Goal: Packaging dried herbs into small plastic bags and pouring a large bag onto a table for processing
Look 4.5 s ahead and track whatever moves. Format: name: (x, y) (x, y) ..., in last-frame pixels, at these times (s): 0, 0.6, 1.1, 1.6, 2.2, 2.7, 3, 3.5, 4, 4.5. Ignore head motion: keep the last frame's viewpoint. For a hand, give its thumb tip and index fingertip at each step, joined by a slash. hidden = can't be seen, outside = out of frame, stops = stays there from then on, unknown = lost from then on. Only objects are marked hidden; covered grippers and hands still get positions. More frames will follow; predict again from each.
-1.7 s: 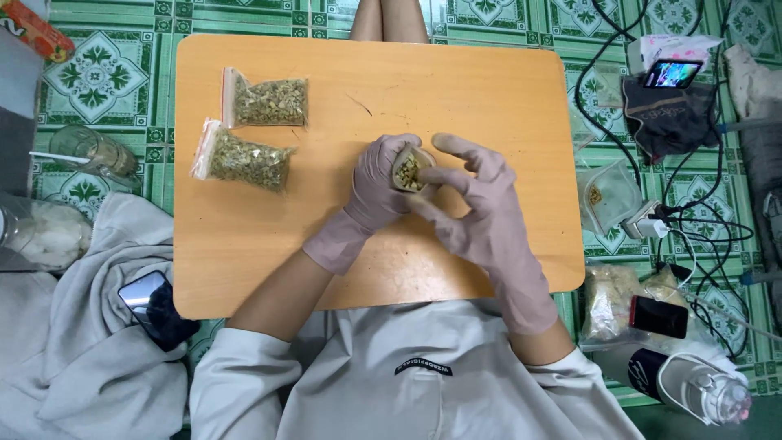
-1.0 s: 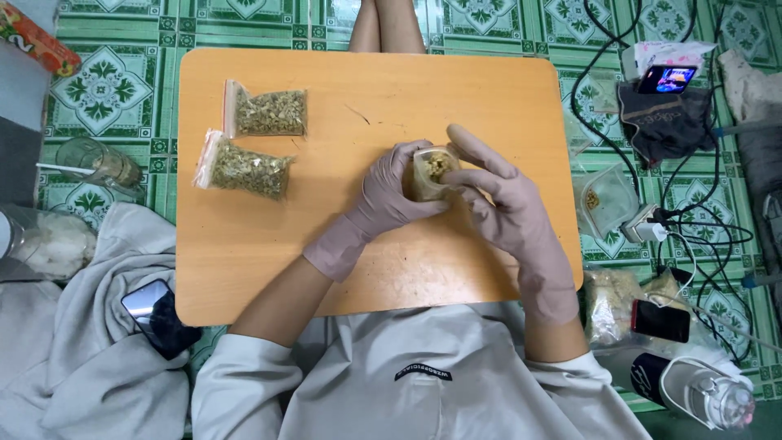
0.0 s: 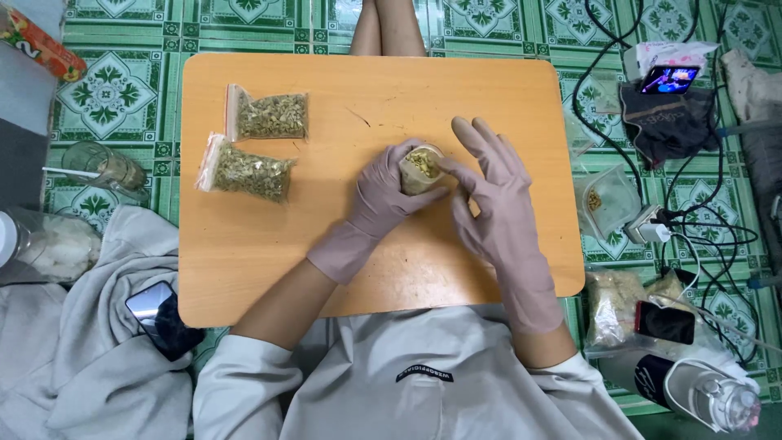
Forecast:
left hand: (448, 195)/(422, 144) (445, 194)/(425, 144) (443, 193)/(429, 146) (437, 198)/(425, 153) (441, 192)/(423, 145) (426, 168)/(421, 145) (421, 166)/(417, 149) (422, 163)/(417, 151) (415, 158)/(415, 150) (423, 160)/(423, 150)
right hand: (463, 186)/(438, 165) (458, 185)/(433, 161) (457, 192)/(424, 166) (446, 183)/(430, 184) (456, 158)/(449, 151) (430, 169)/(435, 152) (429, 165)/(433, 153) (427, 158)/(430, 153) (434, 152)/(437, 149) (432, 159)/(438, 153)

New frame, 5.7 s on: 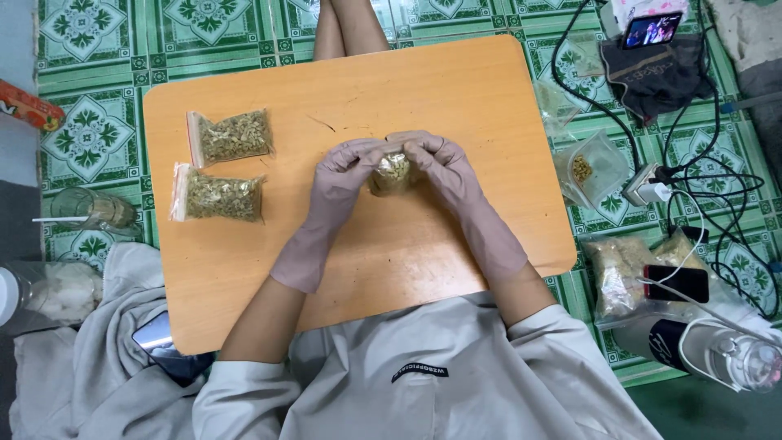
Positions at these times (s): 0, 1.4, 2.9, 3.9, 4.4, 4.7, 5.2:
small zip bag of dried herbs: (392, 170) (390, 170) (411, 168) (406, 163) (408, 169) (407, 157) (411, 160)
left hand: (381, 158)/(383, 154) (380, 163)/(379, 151) (399, 187)/(402, 183) (395, 190)/(393, 192) (409, 206)/(407, 193) (409, 198)/(402, 192) (403, 198)/(402, 179)
right hand: (404, 151)/(398, 161) (407, 148)/(411, 151) (366, 159)/(377, 145) (362, 184)/(365, 161) (427, 139)/(394, 141) (414, 147)/(391, 125) (389, 171)/(381, 148)

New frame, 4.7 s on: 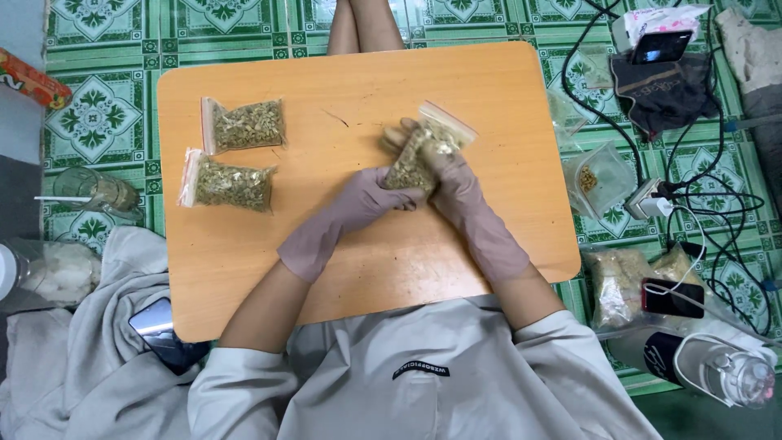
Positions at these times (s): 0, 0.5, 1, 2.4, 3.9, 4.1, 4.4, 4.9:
small zip bag of dried herbs: (423, 155) (426, 158) (422, 163) (443, 149) (430, 144) stops
left hand: (421, 197)/(415, 190) (414, 196)/(415, 178) (415, 190)/(416, 174) (309, 129)/(394, 106) (383, 126)/(400, 112) (385, 169)/(410, 114) (403, 162)/(352, 94) (420, 152)/(343, 97)
right hand: (430, 146)/(407, 123) (404, 168)/(396, 144) (389, 184)/(391, 145) (427, 139)/(420, 136) (384, 217)/(376, 205) (384, 209)/(375, 198) (370, 210)/(389, 161) (357, 229)/(363, 200)

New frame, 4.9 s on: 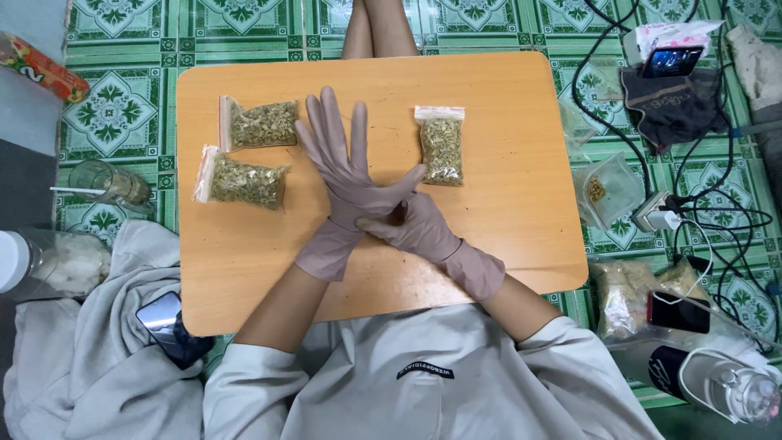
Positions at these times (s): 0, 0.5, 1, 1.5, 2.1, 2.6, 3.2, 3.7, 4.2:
left hand: (431, 155)/(359, 99) (394, 133)/(331, 89) (392, 135)/(344, 94) (384, 132)/(359, 98) (344, 124)/(313, 102) (360, 135)/(358, 98) (318, 127)/(337, 85) (346, 131)/(351, 95) (322, 127)/(326, 80)
right hand: (366, 229)/(372, 201) (364, 222)/(376, 252) (371, 213)/(374, 239) (377, 208)/(377, 242) (364, 245)/(378, 251) (361, 210)/(386, 222) (341, 252)/(358, 238) (339, 241)/(356, 244) (329, 277)/(345, 280)

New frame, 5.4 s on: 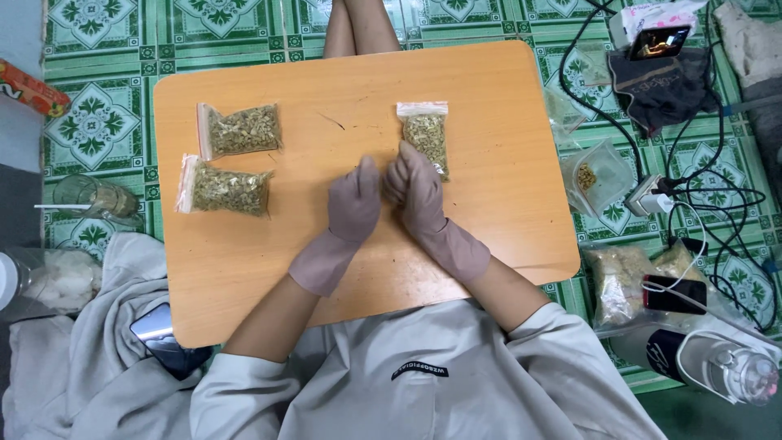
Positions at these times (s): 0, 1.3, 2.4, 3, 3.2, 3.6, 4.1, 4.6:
left hand: (368, 161)/(380, 192) (432, 225)/(424, 181) (446, 211)/(424, 163) (431, 202)/(422, 159) (410, 197)/(402, 163) (389, 198)/(376, 172) (366, 192)/(355, 162) (327, 212)/(318, 180)
right hand: (404, 138)/(411, 177) (367, 219)/(363, 207) (413, 218)/(404, 211) (377, 196)/(364, 189) (373, 193)/(359, 186) (354, 185)/(361, 129) (363, 182)/(370, 131) (371, 176)/(374, 121)

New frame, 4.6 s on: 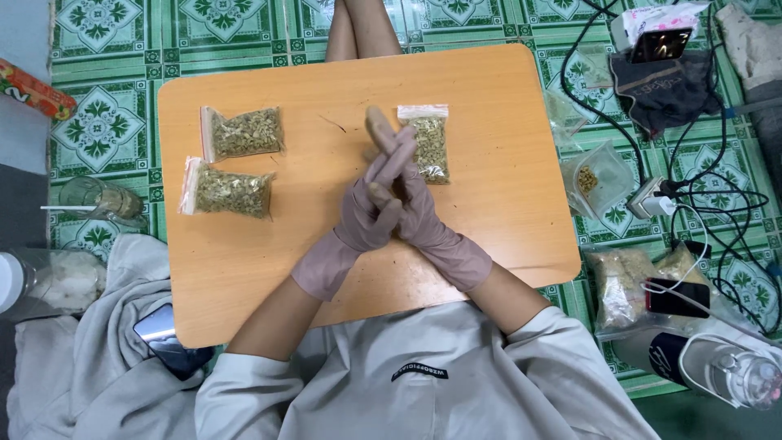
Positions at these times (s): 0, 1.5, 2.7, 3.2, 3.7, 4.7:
left hand: (328, 214)/(319, 182) (358, 155)/(350, 116) (356, 154)/(348, 121) (359, 154)/(345, 124) (356, 154)/(342, 119) (345, 156)/(330, 126)
right hand: (371, 178)/(373, 123) (573, 101)/(586, 90) (543, 148)/(556, 120) (543, 154)/(550, 123) (539, 139)/(540, 143) (535, 143)/(546, 142)

